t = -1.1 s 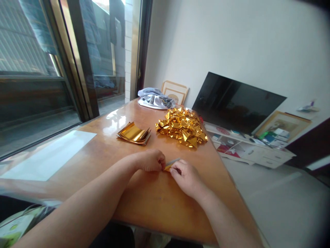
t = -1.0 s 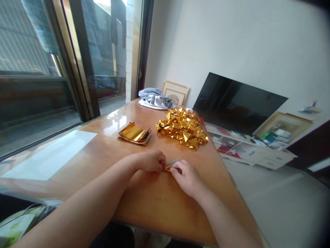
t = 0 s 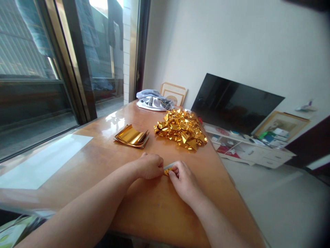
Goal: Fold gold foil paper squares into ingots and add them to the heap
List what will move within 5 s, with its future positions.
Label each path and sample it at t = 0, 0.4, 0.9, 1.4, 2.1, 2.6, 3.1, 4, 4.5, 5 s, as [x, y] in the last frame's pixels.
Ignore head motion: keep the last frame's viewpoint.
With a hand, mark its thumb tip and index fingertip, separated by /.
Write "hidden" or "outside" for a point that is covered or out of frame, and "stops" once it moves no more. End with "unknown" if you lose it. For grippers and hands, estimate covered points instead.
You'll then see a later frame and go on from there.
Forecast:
folded gold foil paper: [167, 170] [168, 170] [168, 170] [170, 170] [169, 171] [171, 171] [169, 171] [176, 170] [177, 170] [174, 170]
left hand: [162, 171]/[159, 173] [163, 171]/[159, 173] [163, 170]/[166, 171] [161, 172]/[167, 172] [161, 172]/[168, 173] [161, 171]/[168, 173] [163, 167]/[168, 172] [170, 169]/[166, 170] [172, 169]/[167, 166] [171, 169]/[169, 166]
right hand: [173, 172]/[173, 173] [172, 172]/[171, 174] [173, 172]/[170, 173] [180, 176]/[171, 173] [174, 174]/[172, 171] [170, 172]/[172, 169] [164, 171]/[172, 169] [180, 185]/[174, 177] [189, 169]/[184, 164] [181, 166]/[180, 166]

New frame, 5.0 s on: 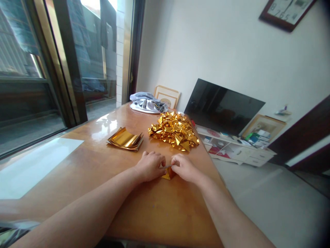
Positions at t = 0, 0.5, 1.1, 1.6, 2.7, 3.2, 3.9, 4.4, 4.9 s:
folded gold foil paper: [168, 172] [170, 172] [172, 172] [175, 172] [173, 169] stops
left hand: [165, 171]/[163, 168] [168, 170]/[166, 162] [167, 171]/[169, 165] [170, 179]/[174, 175] [170, 173]/[170, 175] [165, 169]/[169, 169] [170, 172]/[173, 175] stops
right hand: [175, 168]/[174, 168] [175, 167]/[176, 167] [178, 169]/[179, 168] [179, 170]/[180, 166] [178, 174]/[182, 179] [178, 172]/[182, 179] [179, 174]/[182, 180] [181, 174]/[183, 180] [181, 176]/[179, 173]

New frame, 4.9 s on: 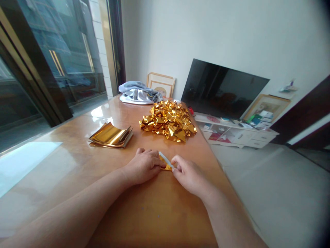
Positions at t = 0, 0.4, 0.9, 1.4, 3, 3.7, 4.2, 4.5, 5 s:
left hand: [161, 168]/[166, 170] [161, 167]/[166, 171] [161, 168]/[165, 172] [161, 168]/[165, 170] [157, 166]/[168, 168] [161, 167]/[164, 169] [160, 166]/[160, 166] [159, 165]/[155, 159] [164, 159]/[159, 161]
right hand: [175, 170]/[173, 167] [177, 170]/[170, 168] [184, 182]/[174, 169] [172, 167]/[173, 170] [162, 170]/[167, 169] [172, 162]/[174, 165] [167, 161]/[170, 164] stops

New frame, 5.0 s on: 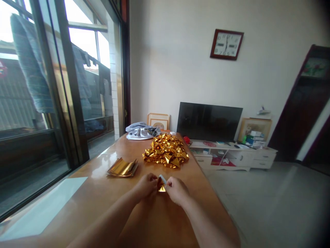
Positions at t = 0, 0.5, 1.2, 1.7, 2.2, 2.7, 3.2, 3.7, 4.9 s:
folded gold foil paper: [161, 185] [162, 197] outside outside outside outside outside outside outside
left hand: [163, 181]/[160, 184] [159, 202]/[156, 210] outside outside outside outside outside outside outside
right hand: [167, 186]/[167, 188] [176, 194]/[178, 194] outside/[169, 238] outside outside outside outside outside/[177, 233] outside

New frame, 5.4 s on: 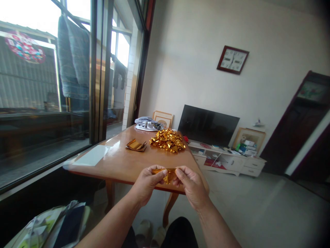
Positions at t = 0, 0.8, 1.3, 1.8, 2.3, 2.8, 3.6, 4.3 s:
right hand: [178, 170]/[175, 175] [178, 171]/[175, 177] [177, 173]/[175, 175] [179, 173]/[176, 177] [189, 168]/[179, 172] [176, 172]/[175, 175] [180, 173]/[178, 175] [180, 175]/[178, 176]

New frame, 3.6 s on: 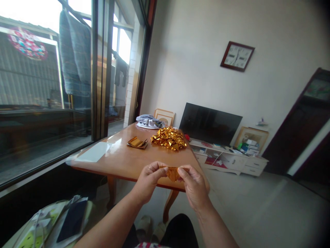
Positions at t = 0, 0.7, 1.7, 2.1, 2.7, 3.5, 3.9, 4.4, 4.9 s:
folded gold foil paper: [173, 174] [174, 175] [175, 175] [177, 175] [180, 161] [174, 146] [171, 147] [170, 149] [170, 151]
left hand: [168, 169]/[168, 171] [172, 171]/[172, 174] [162, 163]/[169, 170] [168, 168]/[169, 176] [177, 155]/[177, 161] [176, 143]/[174, 147] [172, 144]/[170, 148] [173, 146]/[171, 149] [173, 147]/[171, 150]
right hand: [181, 170]/[179, 172] [181, 172]/[179, 174] [184, 171]/[181, 172] [186, 171]/[184, 174] [186, 159]/[184, 162] [176, 143]/[176, 145] [175, 142]/[174, 146] [174, 145]/[173, 149] [174, 145]/[174, 149]

